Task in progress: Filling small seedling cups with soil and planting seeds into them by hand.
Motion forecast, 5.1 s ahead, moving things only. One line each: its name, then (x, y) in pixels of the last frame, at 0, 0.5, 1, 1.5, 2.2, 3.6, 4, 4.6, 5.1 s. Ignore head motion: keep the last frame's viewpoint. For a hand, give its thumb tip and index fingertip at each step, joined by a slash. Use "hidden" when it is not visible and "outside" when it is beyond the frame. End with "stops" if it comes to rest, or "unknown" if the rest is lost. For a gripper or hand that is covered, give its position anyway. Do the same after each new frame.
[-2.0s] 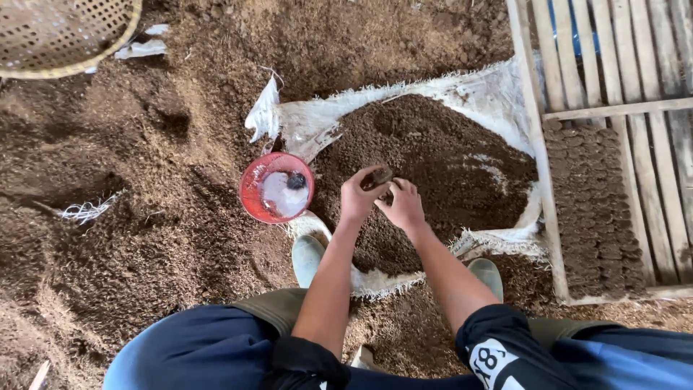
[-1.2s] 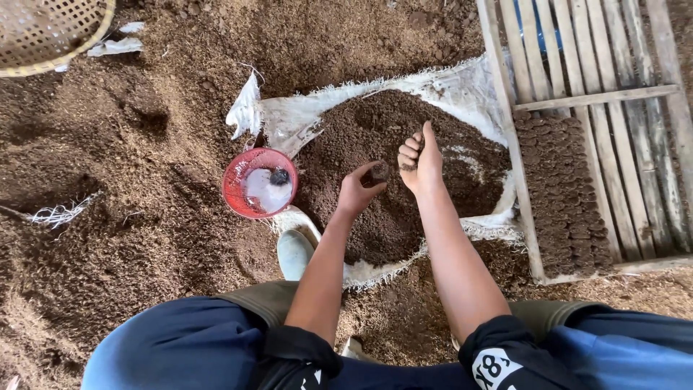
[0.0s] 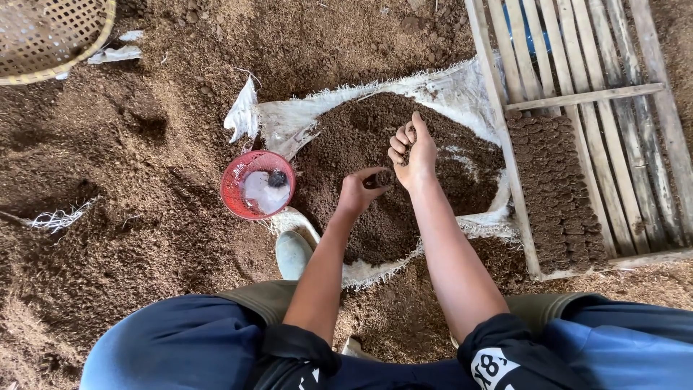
small clear plastic seedling cup filled with soil: (379, 179) (378, 178) (377, 179) (374, 179) (371, 176) (370, 174) stops
left hand: (386, 189)/(384, 168) (387, 189)/(383, 169) (386, 189)/(382, 169) (386, 188)/(378, 168) (385, 184)/(373, 166) (378, 181)/(372, 163) (376, 182)/(373, 163) (380, 180)/(372, 162) (375, 179)/(369, 159)
right hand: (418, 115)/(415, 137) (417, 113)/(413, 139) (416, 111)/(407, 136) (412, 112)/(404, 135) (399, 117)/(396, 143) (375, 158)/(378, 161) (367, 175)/(375, 165) (370, 160)/(374, 165) (372, 166)/(376, 162)

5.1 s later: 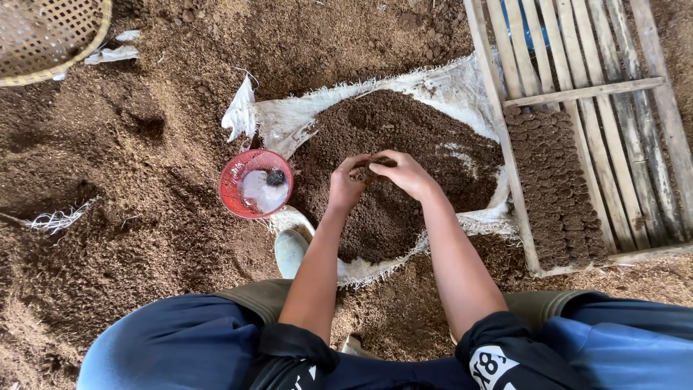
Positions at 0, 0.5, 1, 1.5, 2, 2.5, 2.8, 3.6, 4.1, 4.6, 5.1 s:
small clear plastic seedling cup filled with soil: (365, 171) (369, 165) (402, 150) (548, 92) (522, 103) (521, 102) (522, 103) (520, 104) hidden hidden hidden
left hand: (374, 177)/(368, 158) (372, 172)/(364, 157) (400, 162)/(385, 141) (387, 162)/(388, 155) (386, 166)/(390, 158) (387, 168)/(391, 162) (386, 171)/(391, 164) (386, 172)/(391, 165) (390, 168)/(395, 163) (312, 160)/(314, 169) (276, 212)/(266, 199)
right hand: (371, 164)/(375, 161) (374, 175)/(371, 153) (394, 162)/(399, 142) (539, 100)/(542, 86) (519, 111)/(518, 100) (518, 109)/(518, 100) (520, 102)/(519, 99) (514, 102)/(522, 101) (496, 105)/(512, 87) (404, 149)/(414, 133) (379, 182)/(385, 169)

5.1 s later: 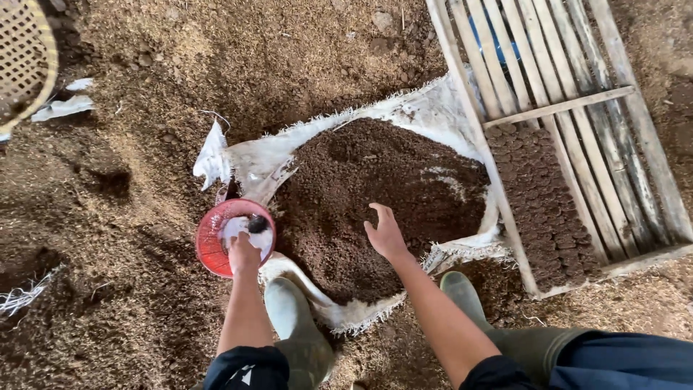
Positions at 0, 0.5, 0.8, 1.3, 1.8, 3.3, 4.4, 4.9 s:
small clear plastic seedling cup: hidden hidden hidden (330, 212) (333, 220) (361, 218) stops
left hand: (260, 253)/(248, 240) (241, 241)/(240, 240) (243, 233)/(242, 231) (321, 206)/(321, 203) (239, 229)/(238, 225) (359, 213)/(356, 213) (362, 216)/(351, 214) (352, 216)/(359, 219)
right hand: (366, 221)/(371, 205) (356, 225)/(359, 208) (358, 227)/(360, 211) (328, 224)/(331, 218) (342, 224)/(343, 221) (363, 216)/(364, 211) (368, 216)/(369, 213) (362, 213)/(367, 210)

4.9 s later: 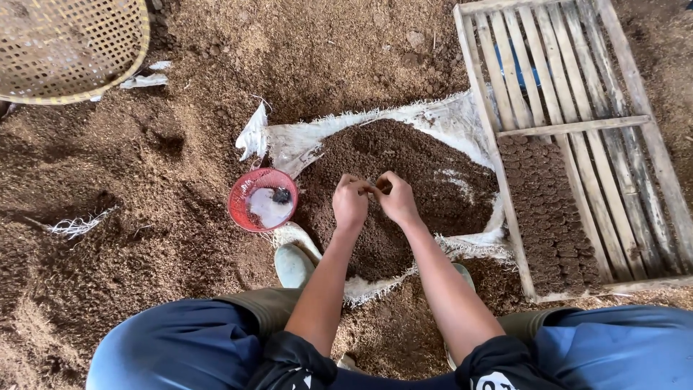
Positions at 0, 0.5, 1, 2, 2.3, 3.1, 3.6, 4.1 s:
small clear plastic seedling cup: (371, 190) (369, 192) (353, 194) (358, 198) (362, 196) (365, 198) hidden hidden
left hand: (363, 191)/(369, 194) (362, 192)/(366, 189) (354, 195)/(355, 194) (355, 201)/(358, 199) (356, 198)/(360, 195) (362, 204)/(364, 201) (342, 196)/(347, 195) (353, 171)/(358, 173)
right hand: (372, 189)/(378, 188) (368, 192)/(372, 196) (399, 179)/(396, 177) (384, 170)/(379, 171) (387, 145)/(382, 159) (386, 142)/(378, 162) (375, 171)/(379, 168) (387, 209)/(384, 201)

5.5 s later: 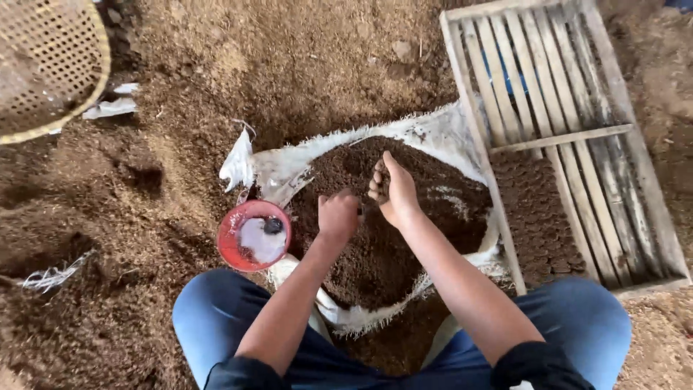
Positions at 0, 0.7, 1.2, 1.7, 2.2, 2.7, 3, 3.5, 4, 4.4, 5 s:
left hand: (360, 215)/(354, 211) (346, 206)/(351, 208) (361, 209)/(354, 212) (347, 214)/(347, 208) (352, 217)/(350, 208) (353, 219)/(348, 211) (354, 220)/(351, 211) (352, 216)/(350, 208) (351, 216)/(349, 207) (352, 206)/(348, 209) (343, 204)/(345, 192)
right hand: (385, 152)/(379, 170) (356, 199)/(359, 183) (354, 206)/(356, 199) (361, 224)/(369, 210) (373, 213)/(373, 223) (384, 150)/(376, 168) (389, 144)/(381, 164) (385, 146)/(379, 171) (350, 186)/(351, 175) (347, 204)/(354, 199) (351, 200)/(356, 195)

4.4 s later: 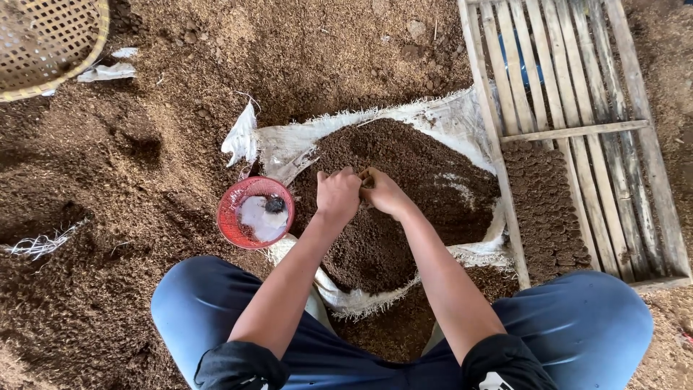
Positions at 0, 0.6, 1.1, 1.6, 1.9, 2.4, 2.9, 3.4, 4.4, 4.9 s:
left hand: (358, 191)/(354, 194) (350, 188)/(353, 176) (350, 182)/(353, 183) (355, 180)/(360, 176) (354, 179)/(357, 181) (355, 175)/(357, 178) (361, 178)/(362, 176) (357, 180)/(361, 178) (353, 178)/(354, 180) (358, 176)/(357, 171)
right hand: (353, 189)/(360, 183) (358, 185)/(363, 180) (359, 180)/(364, 177) (359, 183)/(360, 175) (364, 178)/(359, 171) (360, 175)/(360, 174) (366, 175)/(362, 169) (364, 177)/(359, 174) (365, 176)/(360, 172) (370, 171)/(370, 171)

